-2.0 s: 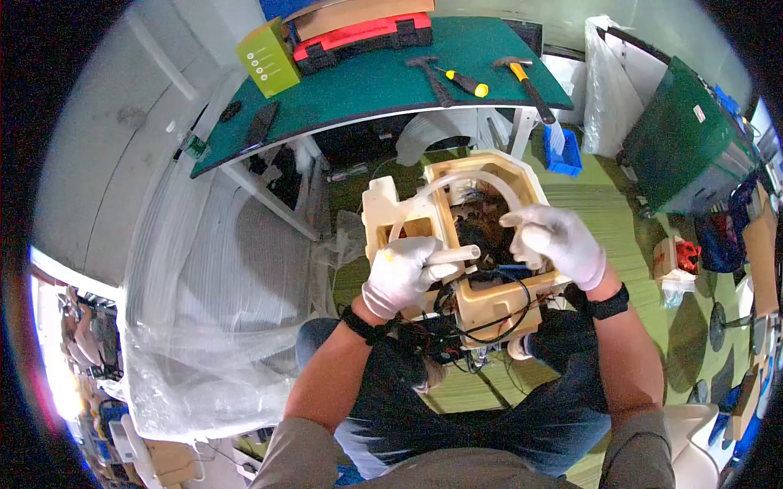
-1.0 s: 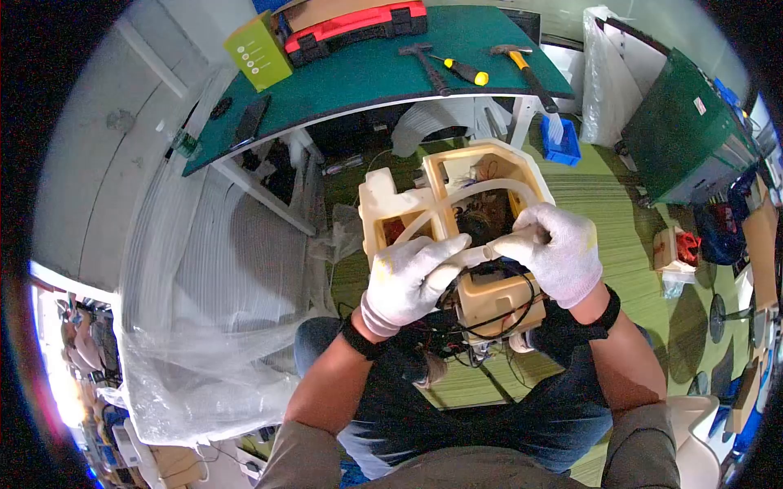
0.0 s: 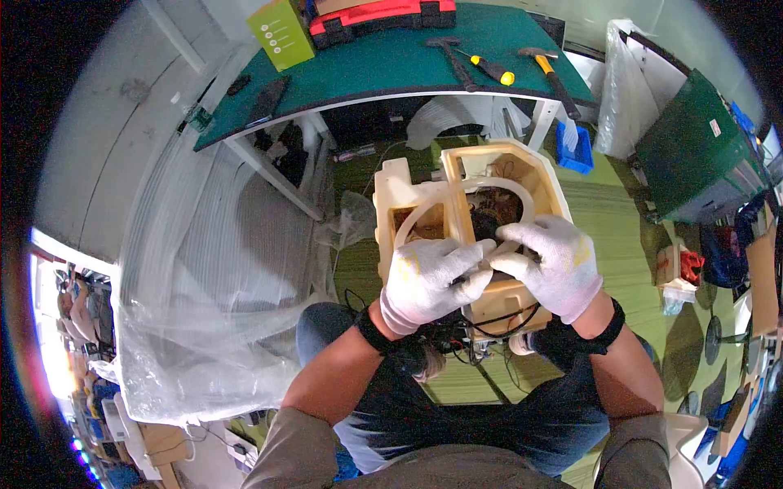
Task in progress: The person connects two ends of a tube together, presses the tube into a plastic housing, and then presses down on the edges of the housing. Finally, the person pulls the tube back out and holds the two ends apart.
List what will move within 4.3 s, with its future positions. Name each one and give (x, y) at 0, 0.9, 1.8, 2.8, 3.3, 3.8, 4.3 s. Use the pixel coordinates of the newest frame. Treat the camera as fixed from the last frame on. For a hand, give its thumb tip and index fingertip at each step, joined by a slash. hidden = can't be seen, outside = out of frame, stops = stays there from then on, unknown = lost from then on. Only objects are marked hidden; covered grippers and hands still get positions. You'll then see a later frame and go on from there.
translucent white flexible tube: (471, 182) (457, 190) (458, 195) (453, 196) (460, 181) (472, 179) (480, 169)
left hand: (483, 275)/(487, 247) (479, 277)/(475, 243) (470, 277)/(470, 257) (469, 280)/(467, 264) (458, 245)/(441, 228) (430, 224)/(421, 206) (434, 235)/(414, 227)
right hand: (494, 264)/(510, 237) (490, 270)/(497, 252) (485, 278)/(485, 258) (479, 278)/(479, 264) (500, 261)/(500, 248) (565, 211)/(563, 198) (609, 192)/(592, 184)

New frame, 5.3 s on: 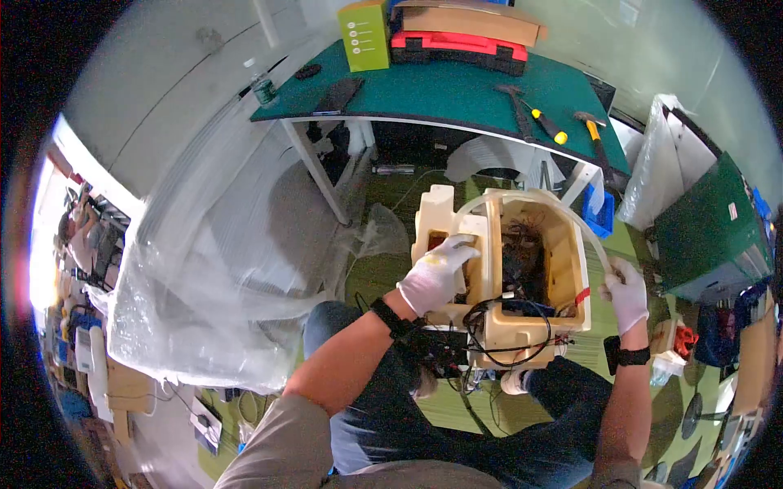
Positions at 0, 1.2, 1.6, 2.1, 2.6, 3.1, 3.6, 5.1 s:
translucent white flexible tube: (529, 196) (542, 190) stops
left hand: (451, 278)/(479, 253) (476, 260)/(493, 232) (481, 262)/(493, 232) (487, 272)/(502, 246) (493, 273)/(505, 245) (483, 266)/(506, 244) (492, 263)/(496, 247) (493, 270)/(486, 243)
right hand: (609, 273)/(609, 259) (599, 260)/(599, 255) (597, 260)/(595, 256) (589, 264)/(587, 260) (585, 264)/(585, 263) (581, 270)/(588, 269) stops

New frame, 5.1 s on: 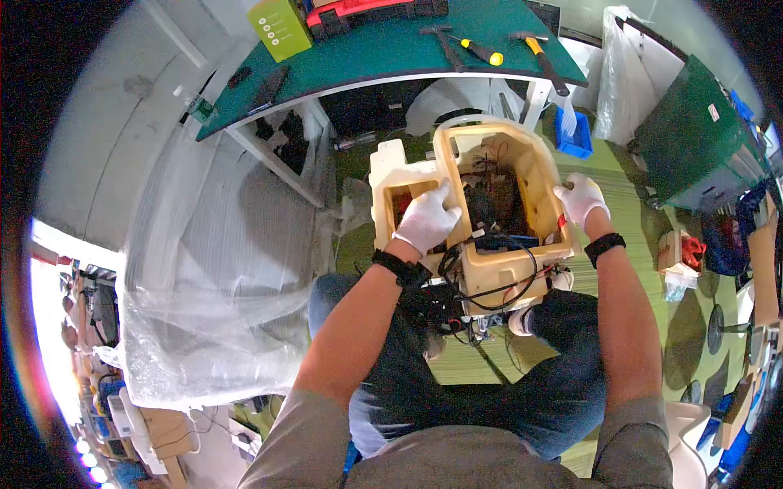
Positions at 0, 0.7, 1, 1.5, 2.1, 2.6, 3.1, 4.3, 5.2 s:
left hand: (457, 211)/(444, 186) (463, 212)/(439, 181) (461, 211)/(433, 178) (449, 207)/(430, 182) (445, 215)/(431, 193) (440, 215)/(422, 188) (438, 206)/(424, 184) (456, 221)/(446, 192) (456, 217)/(450, 192)
right hand: (556, 190)/(566, 187) (556, 188)/(564, 185) (558, 190)/(565, 184) (563, 183)/(566, 176) (573, 183)/(572, 174) (570, 180)/(568, 173) (567, 183)/(567, 172) (558, 195)/(557, 185) (562, 200)/(557, 188)

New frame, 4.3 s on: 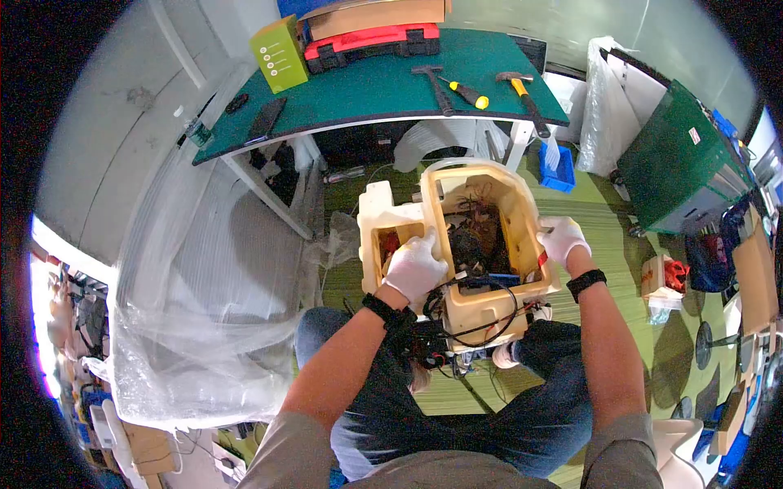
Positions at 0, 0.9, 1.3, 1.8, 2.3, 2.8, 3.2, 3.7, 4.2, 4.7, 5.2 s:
translucent white flexible tube: (472, 161) (477, 162) (470, 163) (469, 161) (471, 161) (471, 161) (471, 161) (472, 159) (478, 159) (484, 160) (488, 160)
left hand: (440, 261)/(431, 233) (440, 257)/(435, 233) (439, 259)/(434, 238) (436, 253)/(435, 235) (436, 253)/(432, 235) (443, 252)/(435, 241) (435, 249)/(431, 241) (432, 236)/(426, 231) (431, 231)/(430, 180) (422, 221)/(431, 168) (452, 205)/(444, 165)

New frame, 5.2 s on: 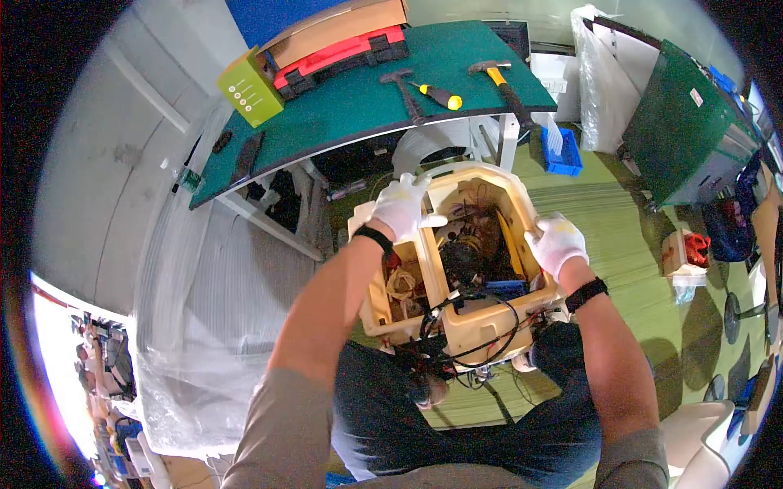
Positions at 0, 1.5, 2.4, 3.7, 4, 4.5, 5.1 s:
left hand: (440, 218)/(427, 177) (436, 176)/(446, 169) (441, 179)/(447, 168) (444, 182)/(447, 171) (441, 182)/(446, 172) (445, 189)/(438, 179) (425, 188)/(424, 190)
right hand: (527, 232)/(537, 229) (541, 233)/(539, 209) (509, 189)/(517, 167) (516, 183)/(508, 175) (523, 192)/(514, 185) (513, 204)/(517, 192) (514, 210)/(518, 188)

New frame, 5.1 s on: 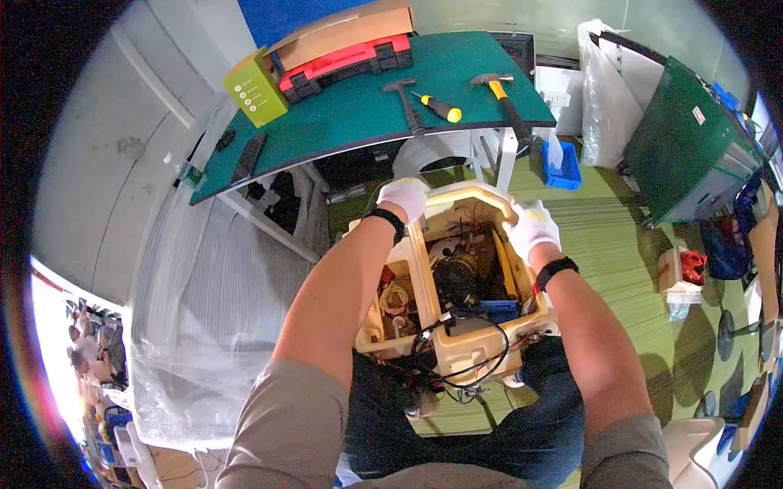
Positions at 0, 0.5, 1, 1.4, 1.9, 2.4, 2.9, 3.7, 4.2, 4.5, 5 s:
translucent white flexible tube: (467, 182) (465, 183) (465, 183) (461, 184) (459, 185) (457, 187) (453, 189) (451, 191) (447, 194) (448, 195) (455, 190)
left hand: (422, 198)/(421, 200) (412, 201)/(412, 200) (406, 201)/(404, 203) (408, 205)/(404, 204) (409, 217)/(402, 222) (426, 227)/(407, 230) (437, 265)/(414, 271) (425, 290)/(420, 282) (427, 288)/(416, 286) (428, 295)/(413, 286) (425, 294)/(413, 279)
right hand: (508, 224)/(514, 203) (508, 224)/(513, 199) (508, 224)/(514, 203) (506, 224)/(514, 203) (507, 224)/(514, 203) (505, 228)/(512, 203) (516, 251)/(524, 233) (531, 271)/(536, 262) (535, 278)/(542, 270) (536, 277)/(538, 270) (543, 277)/(538, 267)

